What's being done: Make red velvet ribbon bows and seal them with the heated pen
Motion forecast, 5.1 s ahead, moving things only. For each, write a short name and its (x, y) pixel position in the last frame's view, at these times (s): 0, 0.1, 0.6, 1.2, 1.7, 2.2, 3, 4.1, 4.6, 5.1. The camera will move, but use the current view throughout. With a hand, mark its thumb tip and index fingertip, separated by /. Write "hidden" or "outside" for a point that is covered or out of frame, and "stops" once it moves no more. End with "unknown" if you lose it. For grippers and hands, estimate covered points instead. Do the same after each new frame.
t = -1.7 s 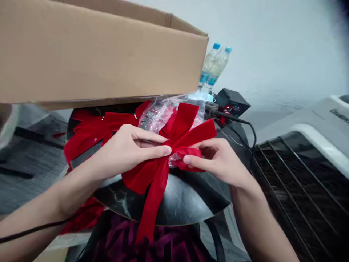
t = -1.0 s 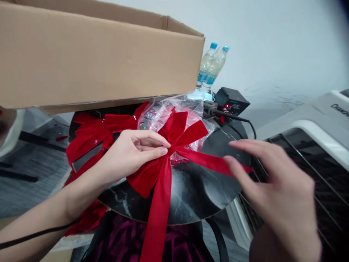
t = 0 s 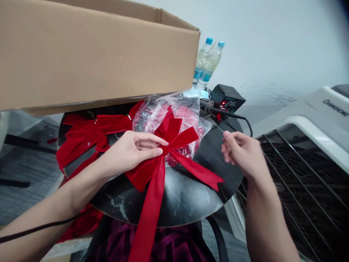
red velvet ribbon bow: (165, 150) (166, 148) (167, 140) (163, 146) stops
black corded heated pen: (222, 112) (222, 112) (224, 110) (200, 133) (193, 144) (193, 146) (189, 151) (193, 160) (265, 122) (225, 111)
left hand: (167, 151)/(167, 146) (168, 149)/(169, 143) (168, 139)/(168, 135) (165, 146)/(166, 143) (165, 148)/(166, 144) (164, 148)/(167, 144) stops
right hand: (222, 133)/(224, 142) (220, 125)/(221, 128) (215, 110)/(218, 108) (209, 141)/(212, 141) (184, 153)/(188, 149) (182, 152)/(185, 148) (181, 156)/(184, 154) (176, 158)/(179, 155) (252, 116)/(258, 120) (215, 110)/(217, 108)

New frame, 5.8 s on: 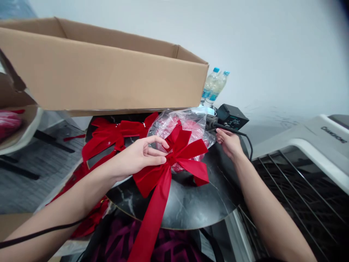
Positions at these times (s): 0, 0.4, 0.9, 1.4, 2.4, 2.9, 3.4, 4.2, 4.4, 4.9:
red velvet ribbon bow: (170, 158) (167, 170) (168, 177) (165, 178) hidden hidden hidden hidden hidden hidden
red velvet ribbon bow: (141, 129) (141, 129) (141, 129) (141, 129) (141, 129) (138, 130) (152, 146) (166, 161) (169, 165) (161, 161)
left hand: (168, 160)/(168, 150) (166, 173)/(165, 156) (169, 172)/(166, 161) (164, 169)/(160, 156) unknown
right hand: (216, 127)/(216, 126) (195, 187)/(196, 181) (177, 182)/(177, 185) (179, 183)/(177, 179) (159, 137)/(157, 134) (147, 121)/(144, 123) (151, 143)/(147, 148) (179, 140)/(175, 138) (178, 139)/(177, 142) (183, 131)/(182, 127)

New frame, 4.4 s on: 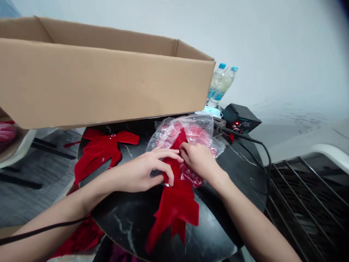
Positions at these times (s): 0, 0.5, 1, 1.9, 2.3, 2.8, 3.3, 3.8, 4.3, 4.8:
red velvet ribbon bow: (174, 189) (164, 185) (164, 185) (164, 185) (167, 191) (179, 197) (191, 187) (186, 181) stops
short red velvet strip: hidden (182, 144) (181, 143) (180, 148) (173, 186) (197, 217) (210, 188) (186, 178) stops
left hand: (161, 176)/(172, 189) (186, 153)/(185, 136) (180, 151)/(180, 136) (181, 149)/(181, 141) (168, 185)/(160, 182) (187, 201)/(183, 186) (191, 179)/(192, 188) (188, 180)/(185, 180) (185, 175)/(176, 183) (182, 172)/(175, 179)
right hand: (183, 150)/(182, 153) (189, 146)/(188, 141) (190, 148)/(190, 144) (187, 151)/(183, 150) (187, 190)/(183, 191) (209, 217)/(207, 220) (229, 191)/(223, 192) (192, 186)/(188, 188) stops

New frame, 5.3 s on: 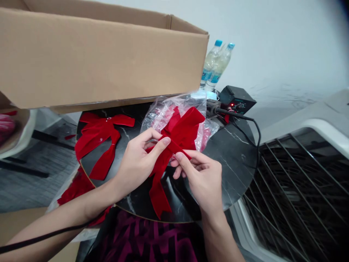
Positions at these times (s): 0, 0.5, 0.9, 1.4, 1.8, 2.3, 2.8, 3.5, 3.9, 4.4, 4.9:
red velvet ribbon bow: (172, 143) (174, 142) (175, 142) (177, 146) (178, 151) (176, 151) (170, 159) (165, 150) (166, 156) (167, 160) (166, 163)
left hand: (170, 139)/(165, 146) (172, 136)/(169, 139) (172, 135)/(170, 137) (176, 138)/(174, 137) (177, 147)/(171, 141) (174, 157)/(170, 145) (169, 145)/(168, 166) (165, 148)/(165, 147) (170, 157)/(163, 156) (173, 165)/(168, 165) (172, 172)/(172, 168)
right hand: (176, 152)/(174, 154) (177, 150)/(179, 148) (179, 149)/(182, 154) (183, 149)/(188, 157) (182, 155)/(190, 159) (177, 153)/(184, 155) unknown

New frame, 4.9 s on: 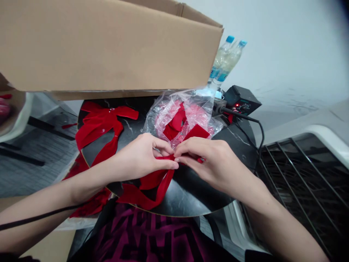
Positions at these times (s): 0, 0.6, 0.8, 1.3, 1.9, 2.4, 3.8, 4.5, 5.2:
red velvet ribbon bow: (174, 157) (178, 152) (175, 147) (173, 143) (176, 146) (173, 137) (171, 126) (177, 136) (182, 135)
left hand: (178, 167)/(178, 164) (180, 158)/(178, 153) (177, 155)/(175, 146) (174, 152)/(172, 145) (176, 151)/(174, 149) (176, 140)/(171, 135) (174, 124)/(168, 120) (181, 137)/(168, 122) (184, 135)/(183, 132)
right hand: (181, 158)/(176, 159) (192, 152)/(186, 148) (191, 157)/(191, 150) (189, 154)/(184, 150) (190, 152)/(185, 151) (178, 154)/(186, 139) (175, 174)/(176, 163) (183, 147)/(178, 144) (227, 117)/(232, 114)

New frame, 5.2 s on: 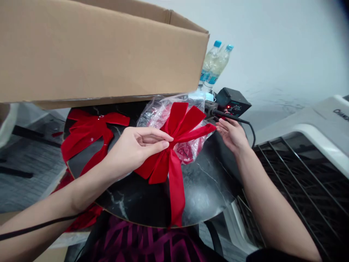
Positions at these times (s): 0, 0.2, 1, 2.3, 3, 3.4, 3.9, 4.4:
black corded heated pen: (226, 116) (227, 115) (232, 147) (207, 157) (209, 159) (206, 161) (204, 164) (225, 147)
right hand: (219, 120)/(224, 117) (214, 116)/(221, 110) (233, 150)/(238, 153) (190, 157)/(196, 158) (193, 159)/(200, 159) (188, 161)/(194, 160) (185, 164)/(192, 162) (226, 152)/(230, 152)

